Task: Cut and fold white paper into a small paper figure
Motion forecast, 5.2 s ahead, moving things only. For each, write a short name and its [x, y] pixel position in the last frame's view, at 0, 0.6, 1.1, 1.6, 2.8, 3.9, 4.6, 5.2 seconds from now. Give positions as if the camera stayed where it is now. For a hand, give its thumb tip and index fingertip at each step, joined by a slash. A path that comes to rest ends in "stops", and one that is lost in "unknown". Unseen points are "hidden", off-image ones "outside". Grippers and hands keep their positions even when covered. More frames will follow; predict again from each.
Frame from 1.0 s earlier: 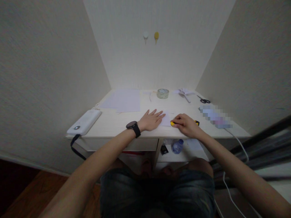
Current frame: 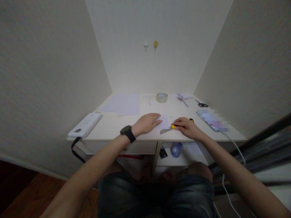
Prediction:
yellow utility knife: [178, 125] [181, 120] [184, 115] [175, 122] [175, 124] [175, 128] [181, 129] [188, 117]
white paper piece for folding: [163, 122] [160, 119] [155, 115] [158, 118] [161, 123] hidden [161, 123] [159, 122]
left hand: [162, 122]/[161, 116] [150, 125]/[153, 128] [149, 114]/[149, 113] [156, 125]/[155, 118] [156, 119]/[157, 115] unknown
right hand: [174, 127]/[170, 126] [178, 121]/[174, 119] [180, 116]/[177, 111] [168, 122]/[167, 121] [172, 125]/[169, 122] [173, 128]/[169, 125] [181, 130]/[176, 127] [184, 117]/[188, 118]

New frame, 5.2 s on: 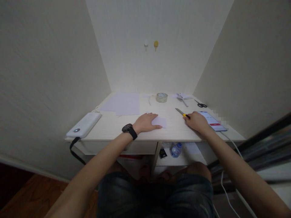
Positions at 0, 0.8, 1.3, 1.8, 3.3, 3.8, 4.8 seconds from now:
white paper piece for folding: [159, 122] [157, 122] [151, 115] [140, 106] [159, 109] [157, 111] [158, 109]
left hand: [161, 127]/[157, 116] [158, 122]/[156, 115] [146, 107]/[147, 109] [139, 98]/[142, 105] [156, 104]/[156, 107] [152, 108]/[149, 110] [154, 106]/[153, 108]
right hand: [184, 117]/[187, 119] [163, 115]/[163, 116] [164, 106]/[161, 106] [162, 123]/[159, 119] [161, 108]/[162, 106] [161, 112]/[162, 111] [163, 108]/[163, 108]

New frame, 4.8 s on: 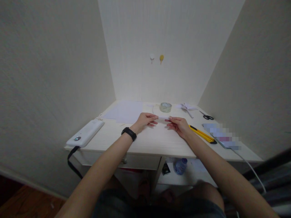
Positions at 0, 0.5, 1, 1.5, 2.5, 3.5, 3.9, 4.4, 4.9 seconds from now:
white paper piece for folding: [163, 119] [161, 116] [163, 116] [163, 124] [165, 117] [162, 129] stops
left hand: [159, 117]/[158, 118] [160, 118]/[158, 119] [159, 122]/[158, 113] [159, 120]/[157, 121] [163, 121]/[160, 119] [160, 123]/[160, 122] stops
right hand: [168, 118]/[168, 119] [167, 120]/[168, 119] [168, 120]/[173, 110] [168, 121]/[168, 121] [167, 119]/[170, 119] [166, 124]/[165, 122] [167, 122]/[165, 119] [167, 124]/[165, 120] [166, 125]/[166, 122]

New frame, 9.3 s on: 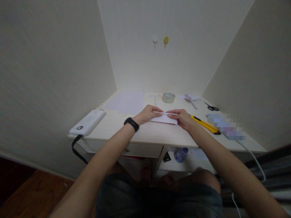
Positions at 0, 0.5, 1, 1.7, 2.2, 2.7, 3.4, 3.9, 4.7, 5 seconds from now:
left hand: [163, 115]/[163, 113] [163, 112]/[163, 115] [163, 109]/[164, 111] [162, 113]/[163, 111] [162, 113]/[163, 113] [163, 112]/[164, 111] [163, 114]/[164, 112] stops

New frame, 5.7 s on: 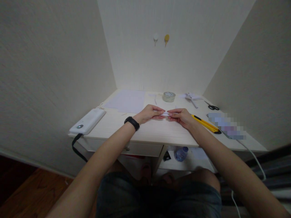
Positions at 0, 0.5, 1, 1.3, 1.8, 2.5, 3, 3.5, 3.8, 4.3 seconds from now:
white paper piece for folding: [166, 114] [166, 114] [166, 113] [165, 113] [165, 114] [164, 114] [165, 112] [164, 108] [161, 106] [154, 98]
left hand: [165, 114]/[165, 112] [165, 115]/[166, 112] [165, 114]/[166, 112] [165, 114]/[165, 113] [165, 116]/[165, 114] [162, 116]/[162, 117] [162, 115]/[162, 114] [161, 111]/[161, 111] [159, 108]/[156, 111] [156, 101]/[152, 107]
right hand: [168, 116]/[168, 112] [167, 116]/[167, 113] [168, 114]/[167, 111] [168, 116]/[167, 112] [166, 116]/[166, 113] [164, 116]/[164, 114] [164, 110]/[164, 113] [164, 109]/[162, 110] [168, 99]/[167, 97] [166, 101]/[168, 99]

